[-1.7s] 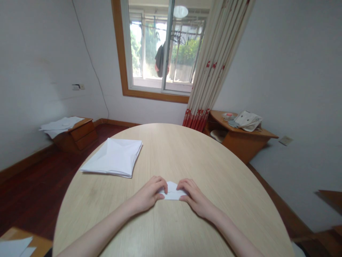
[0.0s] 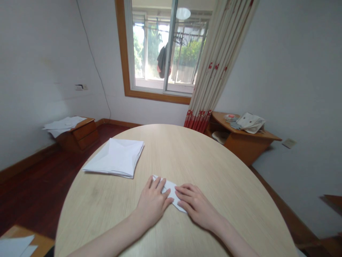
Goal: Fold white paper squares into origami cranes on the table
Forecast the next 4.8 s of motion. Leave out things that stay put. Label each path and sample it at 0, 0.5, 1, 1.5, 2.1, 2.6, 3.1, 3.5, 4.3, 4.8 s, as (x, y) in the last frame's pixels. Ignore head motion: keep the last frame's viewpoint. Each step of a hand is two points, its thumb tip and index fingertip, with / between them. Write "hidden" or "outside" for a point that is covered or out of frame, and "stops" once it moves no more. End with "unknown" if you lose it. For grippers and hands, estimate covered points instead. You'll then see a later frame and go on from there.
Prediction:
left hand: (172, 198)/(171, 190) (170, 198)/(167, 188) (165, 191)/(167, 187) (167, 192)/(171, 192) (167, 193)/(171, 195) (169, 196)/(173, 198) (172, 201)/(173, 198) (172, 201)/(173, 198) (169, 193)/(174, 189) (166, 193)/(172, 187)
right hand: (178, 201)/(171, 195) (182, 199)/(173, 193) (183, 202)/(173, 200) (182, 203)/(172, 199) (179, 202)/(173, 203) (180, 200)/(175, 204) (179, 197)/(175, 197) (180, 196)/(176, 195) (178, 194)/(171, 188) (181, 194)/(176, 186)

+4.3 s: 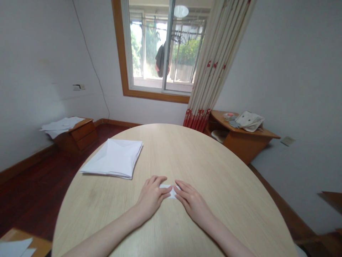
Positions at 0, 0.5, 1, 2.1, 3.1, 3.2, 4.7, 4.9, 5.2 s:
white folded origami paper: (173, 192) (173, 192) (173, 192) (173, 194) (173, 196) (173, 196) (173, 201) (173, 201) (172, 195)
left hand: (169, 193)/(173, 189) (165, 193)/(172, 187) (162, 195)/(169, 184) (169, 198)/(174, 196) (170, 197)/(174, 198) (170, 197)/(174, 197) (170, 202)/(164, 195) (169, 199)/(165, 193) (163, 196)/(165, 195)
right hand: (177, 195)/(170, 188) (181, 194)/(176, 186) (182, 194)/(177, 185) (177, 200)/(170, 192) (177, 198)/(169, 198) (178, 197)/(170, 199) (181, 194)/(178, 194) stops

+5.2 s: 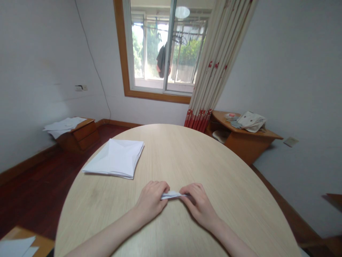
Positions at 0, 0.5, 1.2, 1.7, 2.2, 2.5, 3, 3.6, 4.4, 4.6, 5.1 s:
left hand: (164, 196)/(166, 195) (173, 204)/(170, 196) (171, 204)/(172, 200) (170, 204)/(171, 196) (170, 205)/(171, 195) (170, 206)/(172, 196) (171, 207)/(169, 194) (171, 207)/(169, 193) (167, 197)/(170, 190) (165, 193)/(171, 189) (166, 191)/(171, 189)
right hand: (182, 195)/(181, 197) (181, 198)/(178, 202) (178, 202)/(175, 204) (178, 202)/(175, 203) (179, 200)/(175, 202) (180, 199)/(175, 202) (178, 193)/(176, 199) (181, 198)/(172, 195) (176, 203)/(169, 197) (177, 204)/(171, 200) (181, 203)/(172, 202)

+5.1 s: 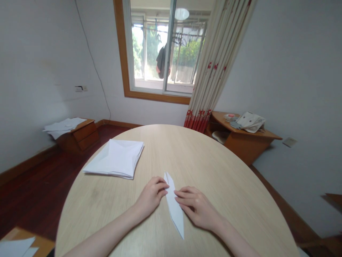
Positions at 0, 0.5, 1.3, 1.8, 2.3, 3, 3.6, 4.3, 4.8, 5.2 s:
left hand: (166, 191)/(171, 188) (162, 197)/(170, 190) (167, 209)/(169, 193) (170, 204)/(170, 195) (170, 196)/(168, 188) (167, 194)/(166, 176) (168, 194)/(169, 180) (170, 196)/(168, 181) (170, 196)/(170, 177) (170, 198)/(173, 181)
right hand: (181, 203)/(172, 202) (179, 204)/(171, 198) (178, 215)/(171, 196) (178, 202)/(170, 199) (178, 197)/(172, 200) (179, 197)/(173, 187) (177, 200)/(168, 192) (177, 199)/(170, 189) (177, 196)/(173, 187) (179, 196)/(176, 193)

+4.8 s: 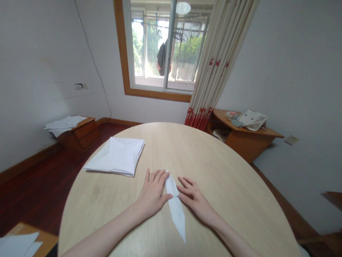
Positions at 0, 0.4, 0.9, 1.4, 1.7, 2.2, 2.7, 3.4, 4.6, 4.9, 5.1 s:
white folded origami paper: (174, 200) (175, 200) (175, 201) (175, 201) (176, 201) (176, 199) (174, 194) (179, 199) (170, 210) (163, 210) (162, 210)
left hand: (171, 193)/(171, 174) (171, 195)/(174, 179) (173, 196)/(172, 179) (172, 194)/(169, 185) (170, 192)/(170, 188) (171, 194)/(169, 192) (172, 192)/(172, 191) (169, 189)/(173, 188) (171, 198)/(174, 197) (163, 192)/(173, 197) (160, 191)/(172, 196)
right hand: (179, 193)/(174, 185) (180, 194)/(177, 190) (181, 196)/(177, 190) (180, 194)/(177, 192) (179, 196)/(178, 194) (179, 198)/(179, 196) (180, 197)/(176, 196) (183, 191)/(180, 194) (181, 196)/(173, 198) (180, 199)/(169, 198) (179, 200)/(169, 198)

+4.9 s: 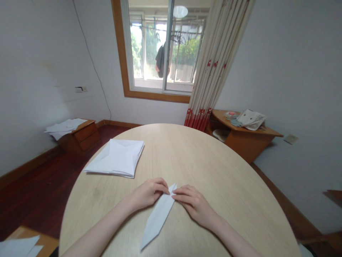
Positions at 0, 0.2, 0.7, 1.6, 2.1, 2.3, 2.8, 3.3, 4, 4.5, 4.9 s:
white folded origami paper: (162, 211) (162, 211) (166, 211) (172, 211) (173, 201) (174, 194) (174, 191) (174, 192) (175, 191) (176, 190) (177, 185)
left hand: (163, 192)/(172, 198) (160, 192)/(171, 196) (167, 204)/(169, 193) (162, 214)/(173, 202) (168, 212)/(173, 203) (169, 206)/(173, 194) (169, 199)/(170, 176) (170, 200)/(172, 196) (173, 201)/(174, 199) (175, 201)/(178, 196) (173, 194)/(175, 184)
right hand: (179, 199)/(168, 199) (178, 200)/(168, 199) (175, 201)/(168, 194) (181, 212)/(174, 203) (177, 211)/(176, 206) (178, 205)/(175, 202) (180, 198)/(177, 181) (179, 199)/(171, 187) (180, 194)/(177, 189) (180, 190)/(183, 201) (182, 188)/(183, 197)

